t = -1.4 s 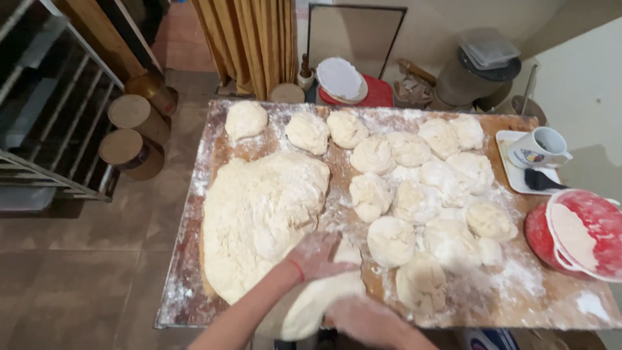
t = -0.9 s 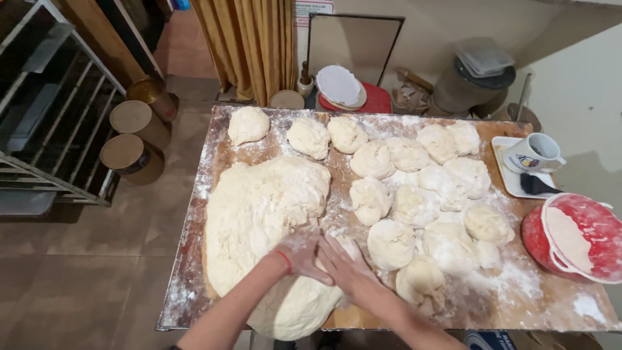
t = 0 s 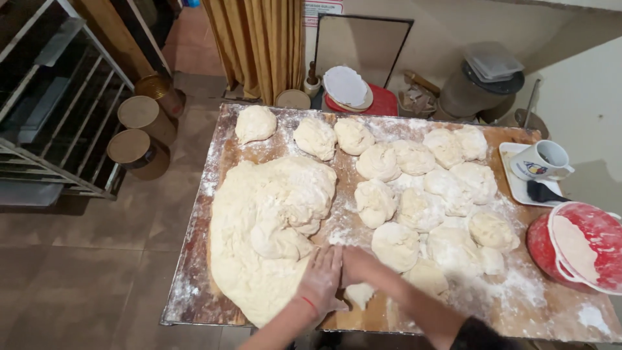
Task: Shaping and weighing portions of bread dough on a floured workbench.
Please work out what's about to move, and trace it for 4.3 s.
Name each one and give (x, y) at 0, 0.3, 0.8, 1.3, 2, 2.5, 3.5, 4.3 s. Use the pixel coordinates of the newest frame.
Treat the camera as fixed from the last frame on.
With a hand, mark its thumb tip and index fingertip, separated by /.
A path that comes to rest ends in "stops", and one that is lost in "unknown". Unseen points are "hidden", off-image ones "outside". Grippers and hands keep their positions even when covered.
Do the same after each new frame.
oblong dough portion: (360, 290) (365, 307) (517, 305) (528, 306) stops
left hand: (350, 310)/(340, 248) (348, 279)/(349, 266) (370, 296)/(364, 245) (314, 302)/(324, 248) (244, 253)/(249, 245) (224, 239)/(233, 208) (332, 296)/(326, 282) (300, 245)/(299, 194)
right hand: (335, 277)/(336, 261) (358, 300)/(346, 292) (535, 302)/(543, 278) (414, 270)/(419, 253) (308, 280)/(306, 278) (328, 292)/(303, 264) (350, 283)/(343, 269) (332, 321)/(325, 307)

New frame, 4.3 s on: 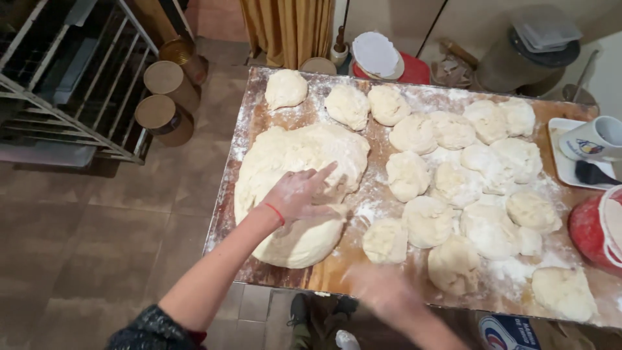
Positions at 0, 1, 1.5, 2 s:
left hand: (332, 214)/(333, 163) (300, 237)/(304, 218) (309, 300)/(312, 299) (310, 298)/(321, 290)
right hand: (360, 290)/(354, 275) (324, 222)/(328, 214) (345, 249)/(344, 230) (351, 253)/(346, 242)

